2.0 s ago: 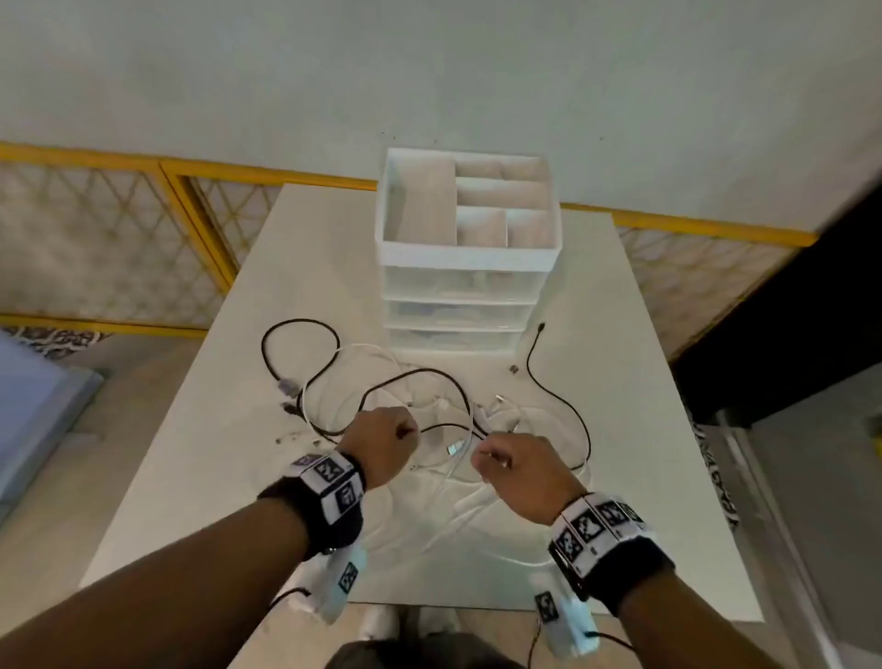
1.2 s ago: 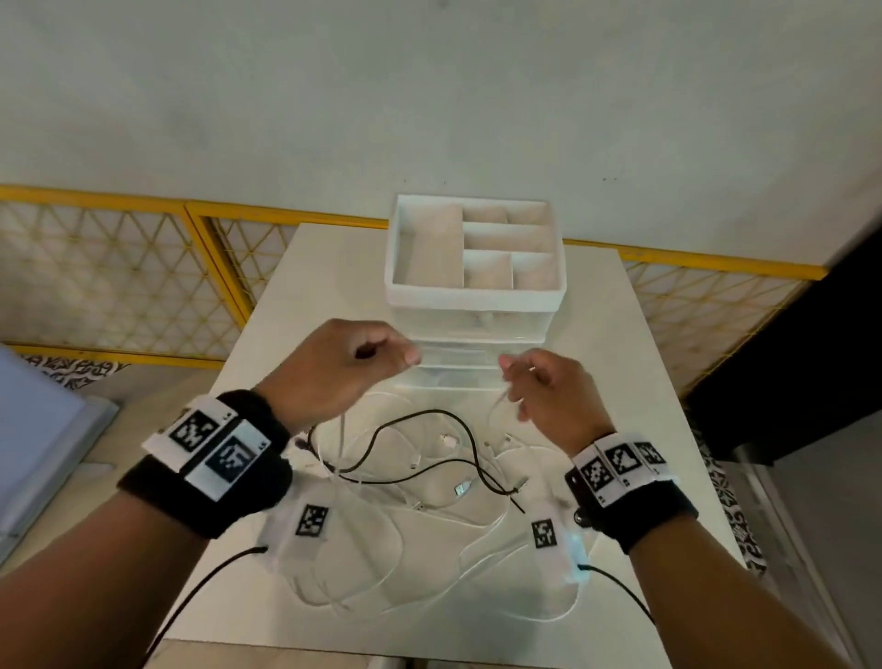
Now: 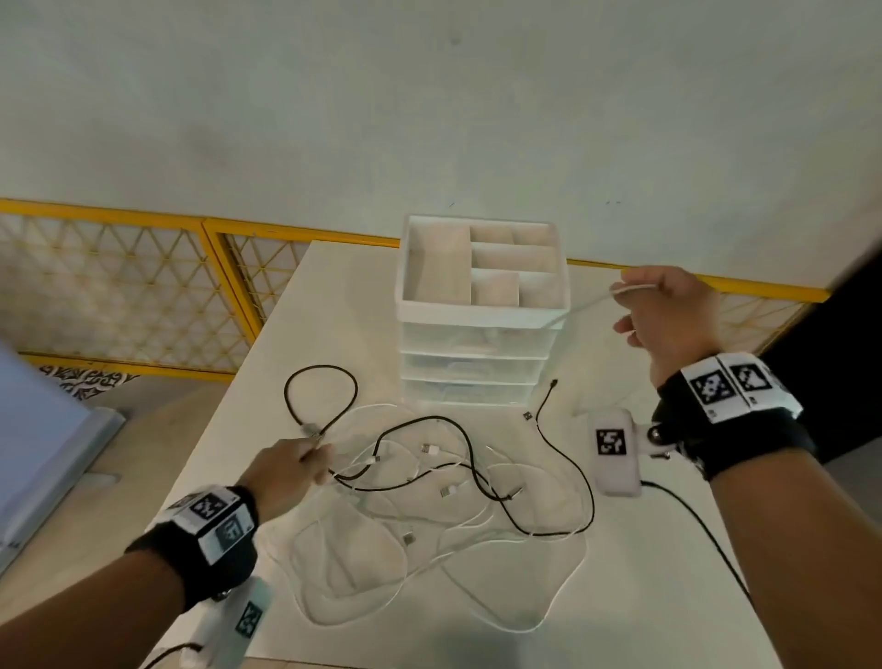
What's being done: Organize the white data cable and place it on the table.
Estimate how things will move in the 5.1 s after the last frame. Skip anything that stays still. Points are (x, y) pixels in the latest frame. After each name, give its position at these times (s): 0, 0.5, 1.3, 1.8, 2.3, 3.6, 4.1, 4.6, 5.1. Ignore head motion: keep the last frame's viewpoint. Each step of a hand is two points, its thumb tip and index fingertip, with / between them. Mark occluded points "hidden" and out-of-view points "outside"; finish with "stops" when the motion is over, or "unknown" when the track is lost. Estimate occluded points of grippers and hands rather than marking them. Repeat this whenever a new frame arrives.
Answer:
bunch of white data cables: (469, 361) (468, 311) (484, 439) (480, 382) (514, 387) (521, 405) (531, 371) (510, 405) (499, 406)
left hand: (332, 444)/(320, 484) (356, 392)/(348, 424) (398, 467)/(415, 477) (414, 336)/(429, 349) (452, 445)/(454, 458) (542, 400)/(530, 372) (484, 380)/(473, 417) (437, 382)/(448, 404) (449, 377)/(468, 388)
right hand: (617, 288)/(616, 276) (621, 349)/(606, 302) (606, 424)/(605, 437) (492, 418)/(483, 478) (591, 396)/(606, 338) (576, 319)/(557, 295) (652, 288)/(652, 263) (601, 362)/(584, 343) (500, 440)/(516, 454)

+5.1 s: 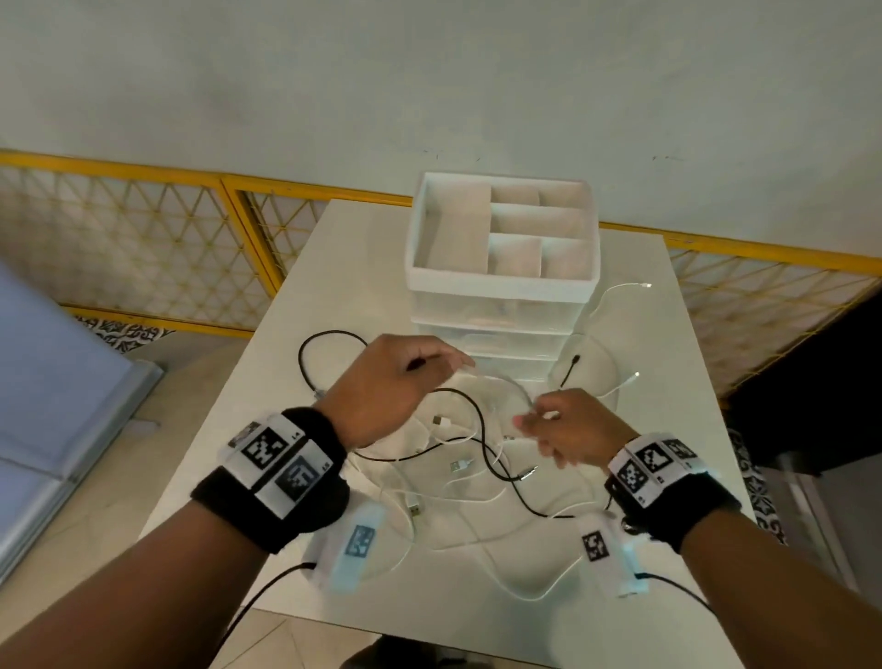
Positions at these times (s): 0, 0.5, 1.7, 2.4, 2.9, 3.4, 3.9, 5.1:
bunch of white data cables: (510, 386) (473, 387) (441, 351) (495, 342) (471, 380) (520, 349) (500, 357) (542, 350)
left hand: (454, 355)/(474, 367) (372, 420)/(381, 440) (354, 350)/(361, 372) (422, 380)/(419, 416) (377, 297)/(395, 330) (415, 385)/(419, 416) (402, 327)/(417, 349) (432, 375)/(411, 402)
right hand: (511, 420)/(527, 436) (566, 388)/(569, 323) (527, 299)/(538, 311) (625, 261)/(619, 235) (589, 314)/(579, 296) (665, 230)/(654, 216) (613, 305)/(650, 237) (638, 291)/(639, 256)

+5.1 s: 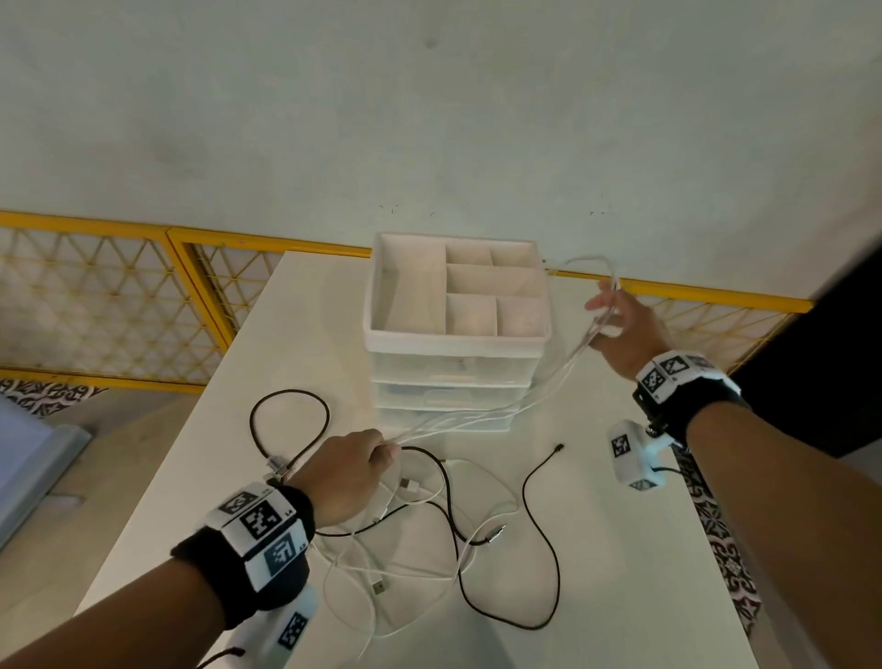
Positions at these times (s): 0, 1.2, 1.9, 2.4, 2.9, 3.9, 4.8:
bunch of white data cables: (503, 407) (468, 460) (457, 427) (465, 407) (447, 383) (490, 393) (493, 426)
left hand: (395, 440)/(374, 472) (386, 434)/(351, 463) (428, 387)/(442, 413) (431, 398)/(445, 427) (317, 329)/(317, 372) (379, 419)/(367, 449) (422, 408)/(424, 448)
right hand: (588, 343)/(586, 310) (476, 555)/(459, 526) (486, 407)/(461, 406) (542, 334)/(512, 315) (581, 439)/(580, 457) (641, 308)/(611, 284) (569, 448)/(578, 453)

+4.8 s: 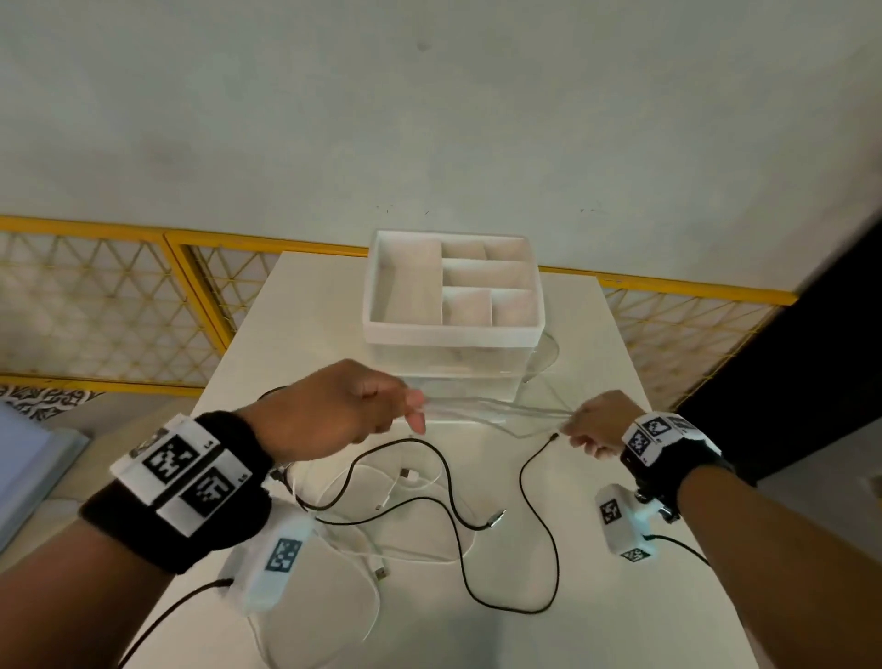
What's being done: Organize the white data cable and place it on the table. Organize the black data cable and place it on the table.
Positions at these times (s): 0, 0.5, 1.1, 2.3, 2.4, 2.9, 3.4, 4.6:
bunch of white data cables: (489, 411) (481, 425) (485, 431) (434, 390) (449, 387) (457, 418) (461, 409) (430, 461)
thin black data cable: (513, 610) (513, 610) (513, 610) (426, 361) (461, 339) (512, 381) (481, 410) (487, 440)
left hand: (422, 389)/(424, 428) (386, 452)/(392, 475) (411, 467)/(397, 496) (396, 382)/(405, 408) (398, 382)/(405, 408) (366, 417)/(356, 450) (379, 387)/(376, 424) (331, 508)/(323, 535)
right hand: (563, 433)/(572, 438) (544, 417)/(523, 373) (568, 382)/(556, 391) (452, 364)/(446, 380) (495, 335)/(479, 342) (594, 358)/(590, 366) (565, 436)/(556, 413) (366, 539)/(377, 534)

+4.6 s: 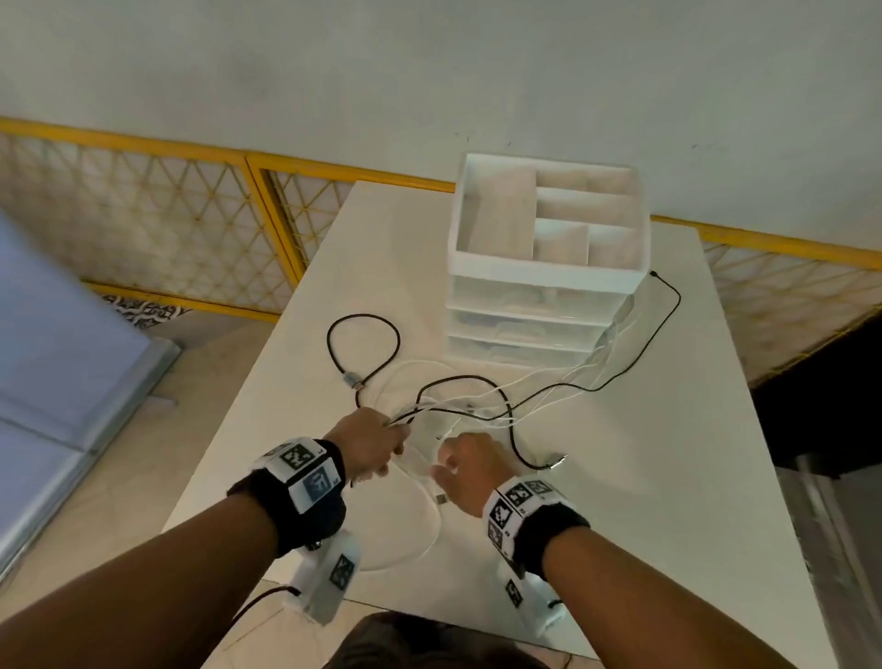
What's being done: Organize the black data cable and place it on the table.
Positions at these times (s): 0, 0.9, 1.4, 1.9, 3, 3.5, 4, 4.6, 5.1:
bunch of white data cables: (503, 400) (477, 386) (527, 295) (520, 321) (551, 298) (537, 264) (524, 291) (551, 275) (504, 284)
thin black data cable: (565, 386) (533, 409) (528, 347) (532, 351) (544, 350) (553, 310) (531, 358) (585, 291) (525, 294)
left hand: (403, 431)/(395, 455) (447, 376)/(432, 391) (469, 270)/(474, 286) (421, 258)/(417, 285) (481, 275)/(490, 313) (421, 202)/(431, 239) (444, 247)/(445, 276) (549, 258)/(520, 300) (433, 421)/(430, 388)
right hand: (432, 465)/(442, 462) (537, 350)/(546, 333) (536, 384)/(544, 399) (586, 254)/(563, 293) (635, 172)/(613, 192) (642, 325)/(651, 355) (770, 252)/(764, 234) (519, 316)/(528, 318) (597, 259)/(602, 243)

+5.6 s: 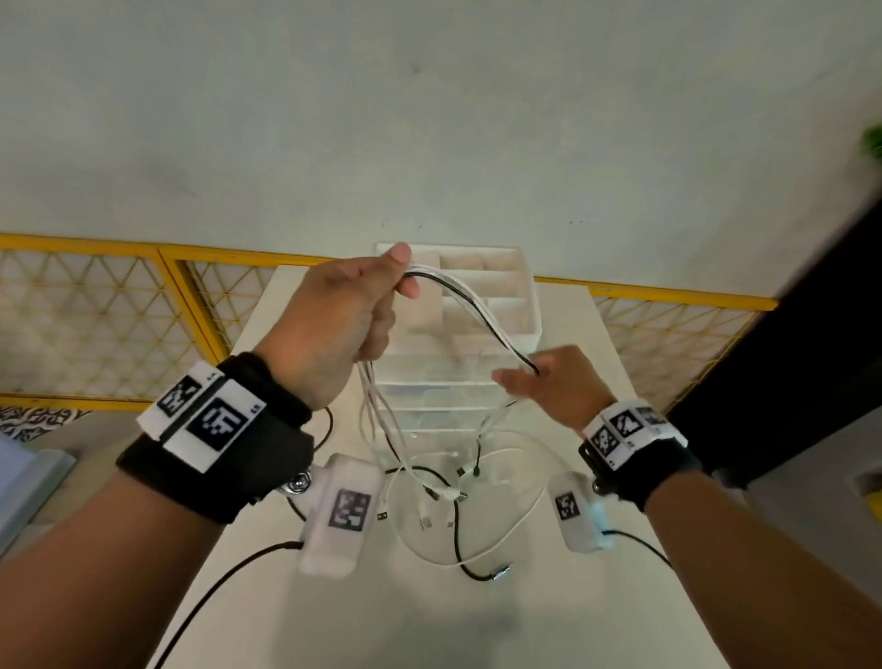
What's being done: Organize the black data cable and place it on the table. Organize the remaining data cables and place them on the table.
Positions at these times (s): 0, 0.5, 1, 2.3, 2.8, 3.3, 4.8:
bunch of white data cables: (455, 287) (448, 283) (461, 286) (428, 242) (459, 261) (477, 306) (465, 374)
thin black data cable: (462, 297) (462, 283) (461, 291) (482, 259) (465, 272) (477, 306) (454, 374)
left hand: (403, 245)/(409, 292) (334, 217)/(355, 258) (425, 252)/(431, 300) (359, 191)/(380, 234) (422, 218)/(427, 269) (398, 349)/(380, 411) (444, 416)/(424, 438)
right hand: (495, 374)/(523, 398) (558, 405)/(578, 428) (471, 356)/(482, 311) (584, 423)/(593, 397) (492, 337)/(508, 351) (596, 246)/(591, 233) (499, 375)/(503, 379)

